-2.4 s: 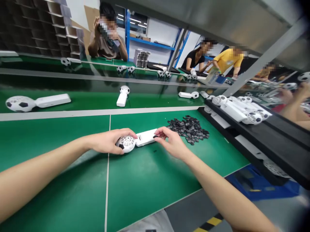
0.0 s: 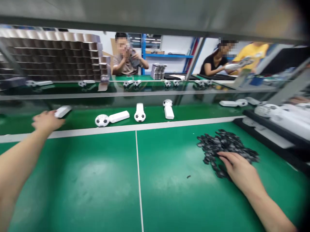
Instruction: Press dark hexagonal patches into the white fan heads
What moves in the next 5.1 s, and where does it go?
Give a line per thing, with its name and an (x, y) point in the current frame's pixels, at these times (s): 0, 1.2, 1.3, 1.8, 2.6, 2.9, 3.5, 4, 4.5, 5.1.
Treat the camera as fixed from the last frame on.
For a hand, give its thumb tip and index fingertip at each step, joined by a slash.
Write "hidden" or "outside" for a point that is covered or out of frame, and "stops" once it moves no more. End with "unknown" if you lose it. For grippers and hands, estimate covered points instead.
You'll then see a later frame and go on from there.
white soccer-ball handheld fan: (58, 114) (167, 179) (173, 175) (181, 181) (192, 179) (188, 178) (185, 173) (179, 169) (185, 170) (193, 177)
small black hexagonal patch: hidden (218, 159) (214, 164) (189, 183) (184, 181) (180, 179) (173, 176) (176, 177) (174, 174) hidden
left hand: (75, 116)/(64, 112) (149, 184)/(141, 162) (166, 179)/(151, 163) (188, 187)/(183, 157) (186, 184)/(183, 159) (174, 175)/(185, 159) (169, 167)/(187, 161) (192, 189)/(187, 163) (192, 184)/(186, 162) (184, 189)/(186, 164)
right hand: (222, 158)/(218, 155) (221, 158)/(218, 156) (216, 162)/(215, 161) (192, 185)/(192, 186) (206, 165)/(206, 164) (213, 163)/(215, 163) (205, 183)/(199, 182) (190, 184)/(189, 177) (187, 180)/(186, 159) (204, 162)/(203, 160)

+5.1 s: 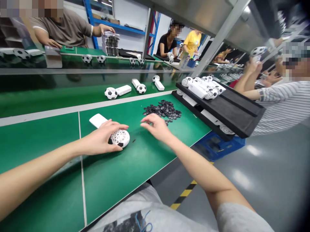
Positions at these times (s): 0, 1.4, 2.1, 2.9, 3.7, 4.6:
white soccer-ball handheld fan: (112, 132) (118, 129) (117, 129) (118, 129) (116, 134) (107, 118)
left hand: (123, 149)/(128, 130) (122, 147)/(128, 134) (119, 146)/(126, 136) (114, 145)/(120, 131) (107, 148)/(115, 134) (97, 128)/(100, 117)
right hand: (141, 125)/(141, 124) (123, 142)/(119, 146) (121, 142)/(125, 139) (148, 126)/(145, 127) (114, 142)/(113, 145) (130, 131)/(131, 130)

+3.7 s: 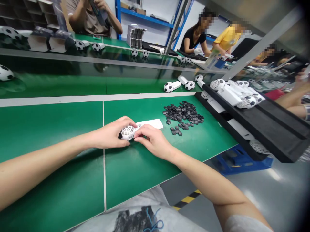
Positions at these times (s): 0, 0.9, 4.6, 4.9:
white soccer-ball handheld fan: (139, 130) (122, 106) (146, 77) (146, 77)
white soccer-ball handheld fan: hidden outside (101, 132) (142, 125)
left hand: (129, 141)/(137, 128) (120, 120)/(124, 109) (124, 134)/(116, 121) (151, 135)/(145, 121)
right hand: (137, 137)/(136, 139) (152, 129)/(152, 128) (168, 120)/(170, 120) (163, 117)/(164, 115)

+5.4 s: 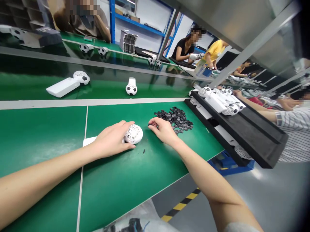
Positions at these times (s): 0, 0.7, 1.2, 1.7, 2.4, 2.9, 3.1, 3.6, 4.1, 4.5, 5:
white soccer-ball handheld fan: (122, 137) (124, 140) (125, 140) (126, 138) (124, 139) (128, 138) (123, 130) (125, 129) stops
small black hexagonal patch: hidden hidden hidden hidden hidden hidden (158, 129) (152, 134) (143, 140) (138, 141) (138, 139)
left hand: (134, 145)/(134, 123) (136, 142)/(137, 121) (136, 142)/(137, 122) (139, 145)/(136, 122) (137, 142)/(137, 126) (134, 147)/(138, 128) (128, 134)/(138, 122) (125, 131)/(139, 124) (127, 139)/(138, 124) (139, 147)/(138, 124) (139, 143)/(138, 126)
right hand: (150, 127)/(149, 126) (143, 141)/(137, 138) (146, 140)/(140, 136) (140, 143)/(137, 143) (137, 142)/(141, 130) (161, 128)/(160, 127) (161, 129)/(159, 127) (153, 135)/(153, 135) (146, 141)/(141, 141) (142, 142)/(139, 141) (139, 141)/(144, 141)

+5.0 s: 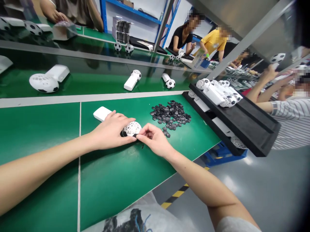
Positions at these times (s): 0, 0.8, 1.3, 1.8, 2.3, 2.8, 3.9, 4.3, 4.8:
white soccer-ball handheld fan: (121, 124) (129, 121) (132, 125) (133, 121) (136, 124) (127, 124) (128, 128) (128, 129) (41, 70)
small black hexagonal patch: (135, 135) (131, 137) (126, 137) hidden hidden hidden hidden hidden hidden
left hand: (137, 139)/(135, 122) (139, 143)/(138, 121) (137, 146)/(141, 128) (138, 140)/(141, 130) (135, 145)/(139, 131) (122, 143)/(129, 125) (123, 141)/(127, 131) (119, 140)/(125, 131) (50, 78)/(37, 71)
right hand: (136, 137)/(141, 137) (161, 122)/(157, 122) (143, 139)/(138, 142) (136, 137)/(140, 129) (166, 128)/(164, 128) (159, 128)/(157, 127) (127, 139)/(127, 139) (128, 137)/(132, 134) (169, 129)/(167, 130)

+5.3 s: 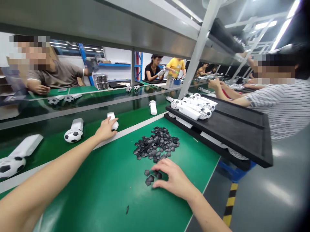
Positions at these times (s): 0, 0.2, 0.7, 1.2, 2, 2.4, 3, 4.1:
white soccer-ball handheld fan: (112, 122) (112, 122) (86, 182) (89, 194) (104, 192) (106, 191) (105, 191) (103, 189)
left hand: (116, 131)/(117, 120) (118, 130)/(118, 123) (83, 211)/(99, 181) (108, 225)/(104, 192) (115, 216)/(114, 176) (116, 211)/(114, 181) (117, 210)/(113, 182) (99, 203)/(119, 178)
right hand: (153, 183)/(152, 171) (154, 175)/(151, 170) (157, 167)/(156, 163) (157, 168)/(155, 165) (105, 214)/(103, 213) (112, 206)/(111, 181) (112, 207)/(110, 181) (146, 172)/(146, 172)

